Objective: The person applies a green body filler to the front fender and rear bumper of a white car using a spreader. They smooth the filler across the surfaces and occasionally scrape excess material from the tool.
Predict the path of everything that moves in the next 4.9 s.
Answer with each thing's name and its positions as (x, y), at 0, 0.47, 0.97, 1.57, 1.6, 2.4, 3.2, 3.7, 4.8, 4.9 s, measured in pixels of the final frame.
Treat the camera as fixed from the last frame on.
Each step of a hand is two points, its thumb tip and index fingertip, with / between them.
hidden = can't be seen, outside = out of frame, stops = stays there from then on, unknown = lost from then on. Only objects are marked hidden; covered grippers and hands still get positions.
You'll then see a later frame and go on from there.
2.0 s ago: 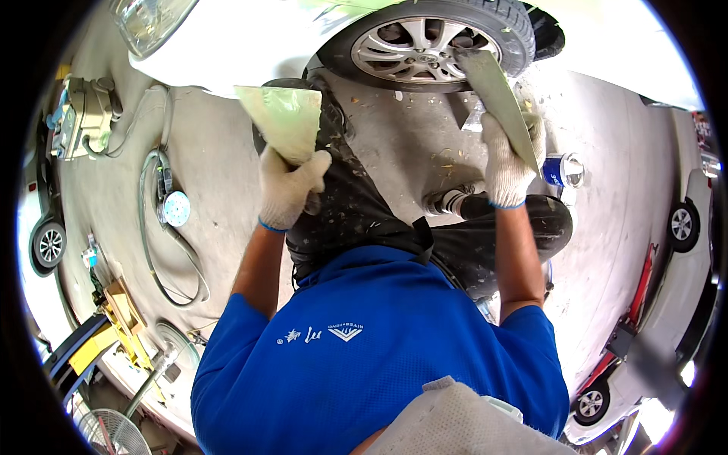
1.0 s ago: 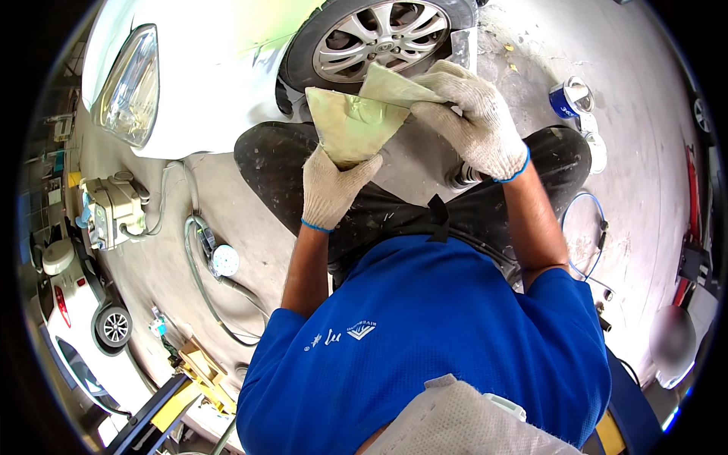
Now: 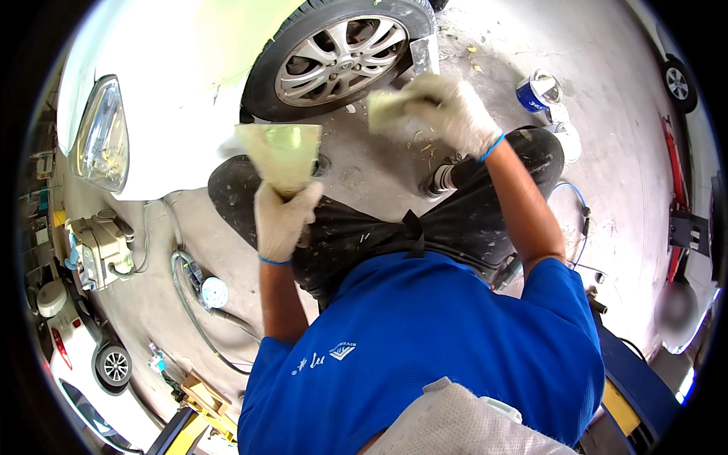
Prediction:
triangular putty knife with green filler: (282, 158) (235, 205) (223, 211) (227, 206) (227, 207) (229, 204) (228, 205) (226, 209) (300, 143) (336, 120)
wide rectangular filler spreader: (390, 110) (477, 18) (469, 19) hidden hidden hidden hidden hidden (399, 46) (422, 55)
left hand: (317, 183)/(310, 188) (264, 217)/(256, 224) (257, 214)/(243, 218) (260, 211)/(245, 212) (260, 210)/(245, 212) (263, 207)/(250, 212) (259, 210)/(248, 209) (257, 212)/(248, 212) (326, 171)/(314, 163) (361, 153)/(346, 142)
right hand: (413, 107)/(408, 95) (486, 26)/(487, 23) (483, 21)/(483, 17) (485, 16)/(485, 12) (485, 15)/(485, 10) outside outside (368, 11)/(365, 5) (419, 54)/(419, 41) (446, 68)/(450, 50)

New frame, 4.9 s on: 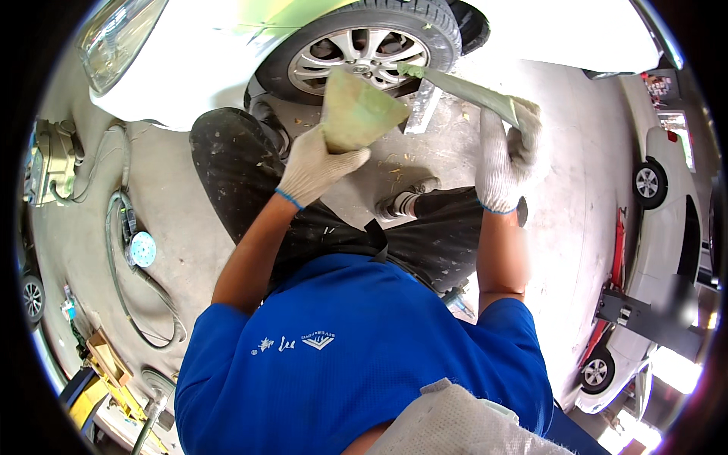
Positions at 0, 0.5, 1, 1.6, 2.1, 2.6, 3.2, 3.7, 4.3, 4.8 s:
triangular putty knife with green filler: (354, 115) (377, 114) (350, 105) (358, 120) (363, 148) (371, 164) (385, 156) (424, 126) (453, 208) (445, 129)
wide rectangular filler spreader: (472, 93) (446, 112) (459, 104) (455, 112) (431, 129) (438, 118) (482, 118) (468, 162) (469, 121) (473, 171)
left hand: (365, 154)/(352, 139) (392, 157)/(381, 138) (371, 153)/(360, 143) (375, 170)/(367, 156) (364, 188)/(360, 178) (358, 195)/(356, 182) (390, 201)/(385, 177) (438, 192)/(426, 183) (438, 242)/(436, 207) (446, 194)/(434, 185)
right hand: (485, 112)/(497, 100) (477, 128)/(471, 112) (480, 122)/(475, 98) (483, 123)/(479, 94) (456, 125)/(450, 95) (455, 117)/(455, 89) (470, 113)/(456, 112) (430, 152)/(428, 121) (461, 128)/(437, 110) (455, 121)/(439, 106)

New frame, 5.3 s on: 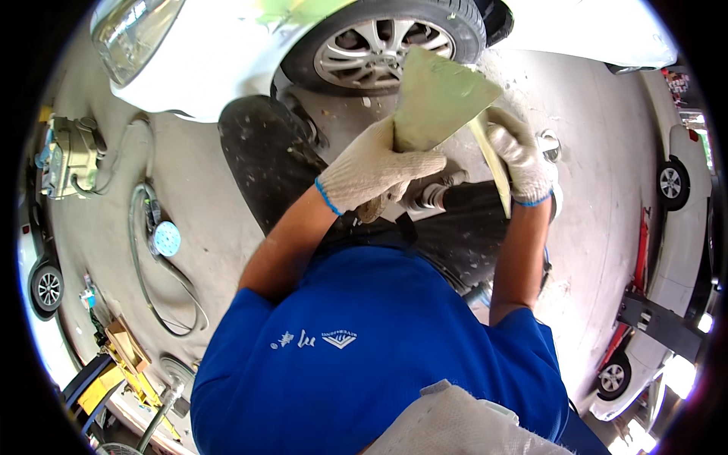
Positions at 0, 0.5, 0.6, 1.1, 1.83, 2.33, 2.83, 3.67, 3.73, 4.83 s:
triangular putty knife with green filler: (436, 100) (410, 107) (414, 120) (397, 84) (396, 125) (264, 101) (182, 91) (202, 65) (202, 65) (209, 56)
wide rectangular filler spreader: (491, 159) (530, 91) (543, 86) (513, 85) (458, 136) (431, 90) (275, 44) (253, 35) (253, 33) (258, 32)
left hand: (443, 171)/(434, 151) (414, 161)/(405, 146) (418, 171)/(407, 154) (418, 143)/(408, 133) (402, 176)/(396, 155) (292, 137)/(286, 141) (244, 84)/(241, 75) (254, 58)/(253, 46) (254, 57)/(253, 46) (261, 51)/(260, 43)
right hand: (501, 123)/(489, 114) (552, 96)/(555, 90) (568, 97)/(574, 95) (530, 95)/(533, 91) (473, 116)/(469, 102) (455, 64)/(443, 58) (305, 71)/(287, 41) (287, 62)/(271, 36) (286, 62)/(270, 35) (291, 58)/(276, 33)

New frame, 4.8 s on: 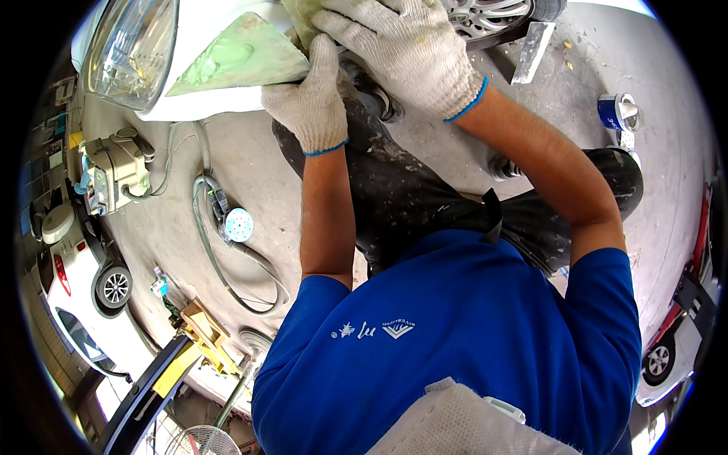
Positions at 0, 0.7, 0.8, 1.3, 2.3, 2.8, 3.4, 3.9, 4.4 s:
triangular putty knife with green filler: (248, 58) (253, 54) (253, 54) (260, 54) (243, 68) (245, 61) (329, 54) (319, 60) (320, 57)
wide rectangular filler spreader: (307, 16) (309, 20) (309, 20) (317, 16) (303, 21) (302, 22) (365, 5) (368, 1) outside
left hand: (318, 40)/(312, 27) (324, 36)/(315, 23) (326, 37)/(315, 24) (325, 43)/(314, 31) (314, 46)/(307, 34) (316, 45)/(307, 34) (388, 51)/(360, 38) (368, 46)/(350, 40) (369, 44)/(354, 36)
right hand: (362, 42)/(333, 14) (368, 46)/(340, 17) (371, 44)/(344, 16) (354, 44)/(325, 16) (349, 54)/(318, 28) (345, 55)/(313, 30) (393, 43)/(364, 12) (391, 38)/(366, 8) (392, 37)/(365, 7)

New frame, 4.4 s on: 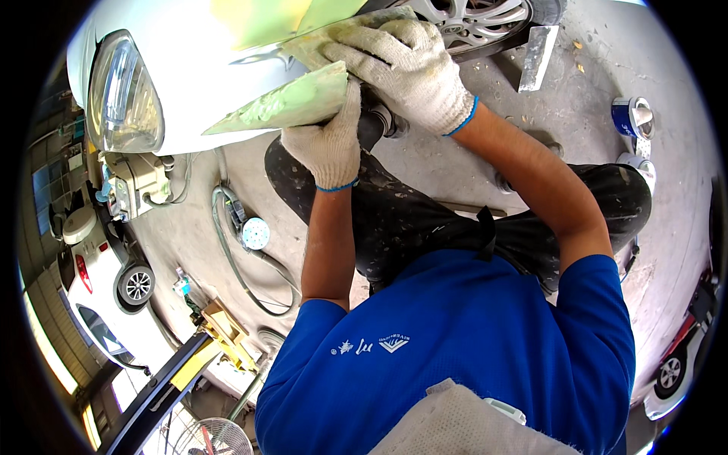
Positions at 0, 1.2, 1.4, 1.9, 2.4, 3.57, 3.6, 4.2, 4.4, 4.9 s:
triangular putty knife with green filler: (297, 104) (288, 91) (287, 92) (289, 105) (286, 87) (287, 94) (287, 95) (284, 99) (297, 124) (353, 135)
wide rectangular filler spreader: (336, 39) (341, 31) (343, 29) (341, 49) (356, 28) (355, 36) (356, 36) (347, 48) (350, 90) (453, 120)
left hand: (343, 84)/(328, 77) (339, 82)/(324, 74) (341, 86)/(323, 75) (347, 96)/(336, 88) (344, 82)/(330, 74) (346, 89)/(335, 84) (346, 92)/(335, 87) (341, 99)/(331, 92) (358, 126)/(350, 126) (396, 167)/(382, 158)
right hand: (365, 74)/(328, 52) (363, 71)/(328, 49) (362, 72)/(328, 49) (366, 83)/(331, 62) (367, 72)/(332, 47) (361, 76)/(327, 55) (360, 77)/(326, 56) (355, 84)/(329, 67) (391, 92)/(367, 77) (476, 133)/(444, 121)

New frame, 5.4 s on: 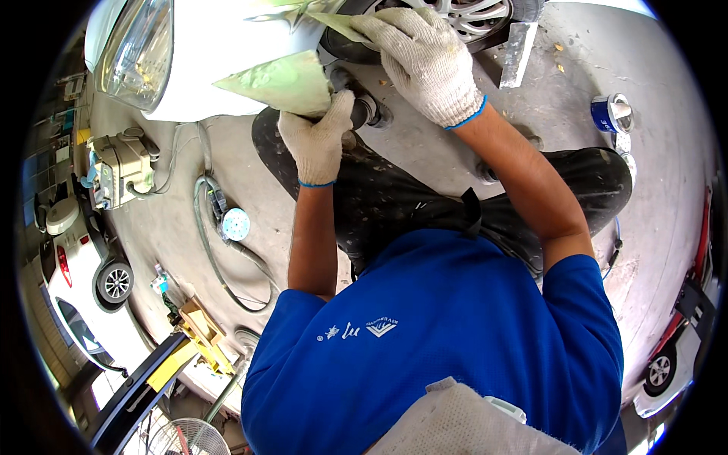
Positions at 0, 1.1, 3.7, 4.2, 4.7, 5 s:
triangular putty knife with green filler: (289, 85) (440, 115) hidden (223, 55) (232, 54) (262, 76)
wide rectangular filler spreader: (344, 27) (475, 63) hidden hidden (293, 36) (310, 44)
left hand: (341, 97)/(331, 87) (441, 162)/(429, 136) unknown
right hand: (390, 45)/(361, 19) (495, 70)/(478, 25) unknown

